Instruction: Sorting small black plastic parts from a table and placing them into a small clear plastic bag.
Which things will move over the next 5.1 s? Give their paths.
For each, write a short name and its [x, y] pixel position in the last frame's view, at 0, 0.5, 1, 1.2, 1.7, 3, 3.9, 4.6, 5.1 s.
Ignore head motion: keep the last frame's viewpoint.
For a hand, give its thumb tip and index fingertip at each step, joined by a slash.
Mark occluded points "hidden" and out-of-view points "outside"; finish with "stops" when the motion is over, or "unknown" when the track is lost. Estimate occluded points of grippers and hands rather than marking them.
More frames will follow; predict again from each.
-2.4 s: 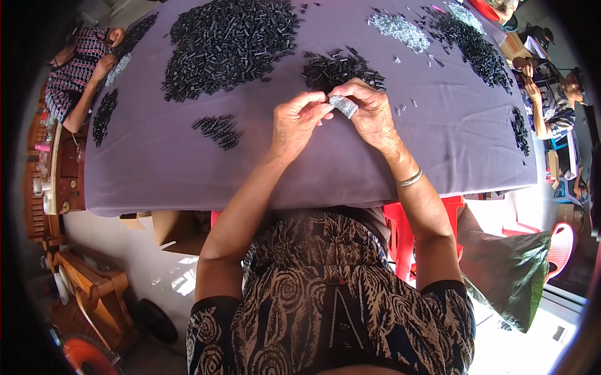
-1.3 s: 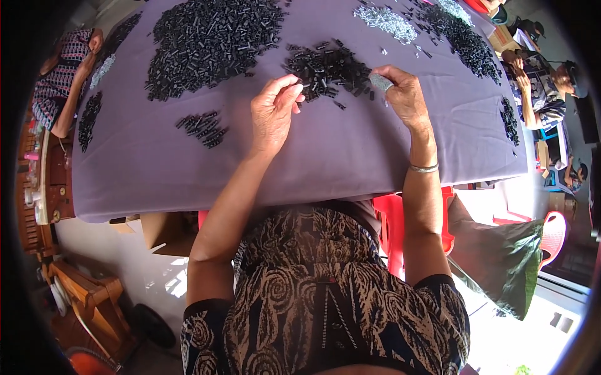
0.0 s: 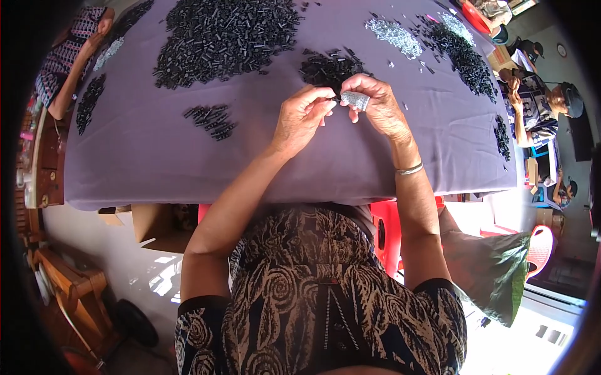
small black plastic tube: hidden hidden hidden hidden hidden hidden [320, 83] [326, 90] [335, 92]
left hand: [333, 105]/[335, 97] [329, 104]/[330, 95] [326, 97]/[327, 86] [337, 99]/[338, 90] [357, 93]/[361, 85] [237, 121]/[233, 111] [307, 91]/[319, 81] [320, 94]/[325, 85] [337, 102]/[334, 89]
right hand: [347, 97]/[343, 92] [339, 95]/[337, 93] [360, 79]/[340, 90] [364, 81]/[336, 101] [358, 90]/[341, 104] [364, 79]/[361, 88] [390, 77]/[388, 75] [355, 105]/[357, 101] [346, 101]/[342, 91]

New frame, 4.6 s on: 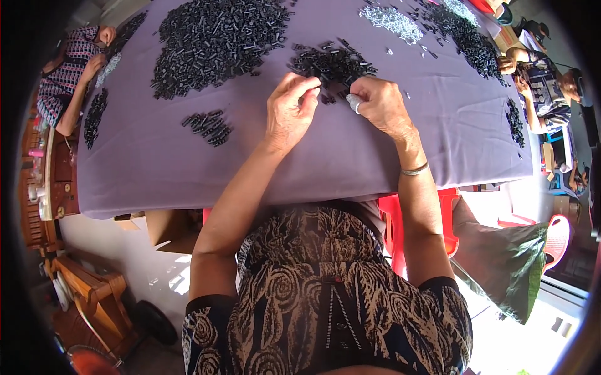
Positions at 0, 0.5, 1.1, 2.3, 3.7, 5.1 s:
small black plastic tube: [319, 85] [329, 87] [326, 90] [334, 90] [324, 91] [322, 87]
left hand: [314, 90]/[318, 81] [331, 98]/[327, 84] [327, 98]/[327, 85] [328, 95]/[331, 87] [325, 97]/[327, 86] [323, 94]/[323, 82]
right hand: [353, 98]/[355, 93] [342, 95]/[335, 85] [398, 87]/[392, 79] [355, 93]/[349, 86] [354, 84]/[348, 84] [406, 102]/[396, 97]

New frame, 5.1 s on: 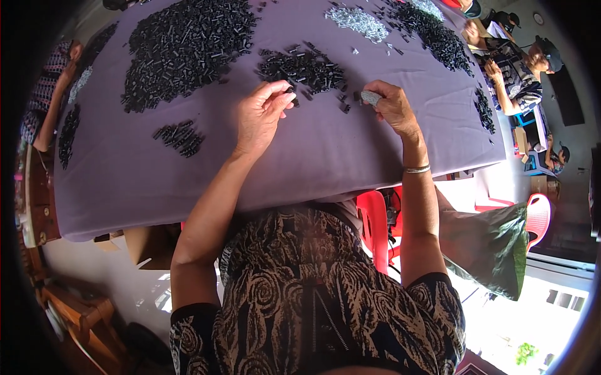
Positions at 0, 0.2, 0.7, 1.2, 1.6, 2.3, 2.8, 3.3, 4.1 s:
right hand: [374, 99]/[364, 95] [367, 94]/[362, 88] [360, 94]/[359, 92] [353, 93]/[352, 88] [345, 101]/[347, 97] [303, 88]/[302, 83] [304, 84]/[303, 82] [300, 90]/[302, 84] [330, 62]/[312, 85]

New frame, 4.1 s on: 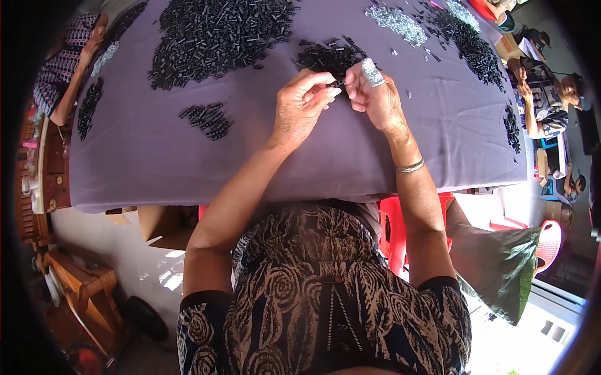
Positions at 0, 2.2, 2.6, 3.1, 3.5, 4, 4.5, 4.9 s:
left hand: [336, 91]/[335, 83] [246, 119]/[240, 108] [281, 114]/[279, 99] [330, 107]/[330, 83] [332, 105]/[331, 93] [336, 106]/[335, 94] [336, 107]/[330, 93] [334, 105]/[328, 92]
right hand: [370, 61]/[348, 82] [394, 94]/[395, 90] [388, 101]/[388, 95] [331, 96]/[332, 92] [401, 98]/[400, 93] [385, 100]/[385, 98] [345, 93]/[342, 89] [341, 97]/[337, 89]

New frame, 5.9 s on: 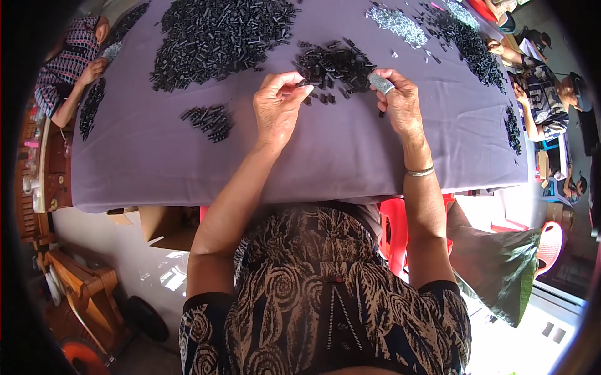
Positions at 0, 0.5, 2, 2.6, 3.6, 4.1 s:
small black plastic tube: [302, 83] [310, 86] [322, 91] stops
left hand: [311, 88]/[303, 79] [316, 91]/[309, 82] [326, 97]/[321, 87] stops
right hand: [377, 80]/[372, 76] [350, 97]/[350, 90] [341, 89]/[328, 81] [336, 92]/[328, 87] [335, 84]/[325, 81] [333, 89]/[333, 85]

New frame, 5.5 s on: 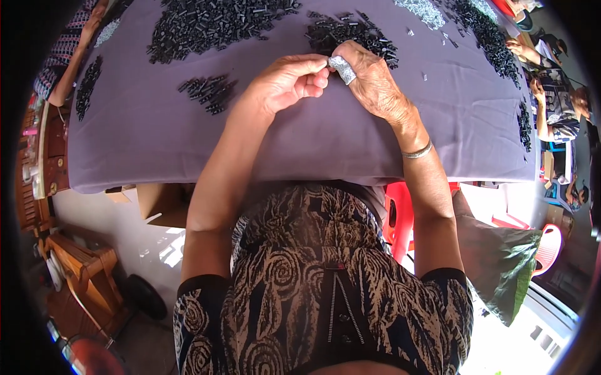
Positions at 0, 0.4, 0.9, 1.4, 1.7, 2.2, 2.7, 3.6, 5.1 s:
small black plastic tube: [329, 64] [337, 62] [337, 62] [337, 60] [341, 56] hidden hidden hidden hidden
left hand: [323, 59]/[331, 62] [333, 63]/[335, 58] [334, 70]/[333, 58] [334, 68]/[335, 57] [341, 66]/[341, 55] [350, 63]/[350, 49] [364, 55]/[365, 55] [230, 81]/[224, 72] [318, 58]/[316, 51]
right hand: [344, 67]/[340, 60] [344, 61]/[340, 61] [351, 51]/[342, 62] [358, 46]/[346, 60] [370, 39]/[345, 68] [358, 48]/[333, 67] [363, 50]/[351, 79] [401, 35]/[400, 40] [373, 77]/[371, 72]

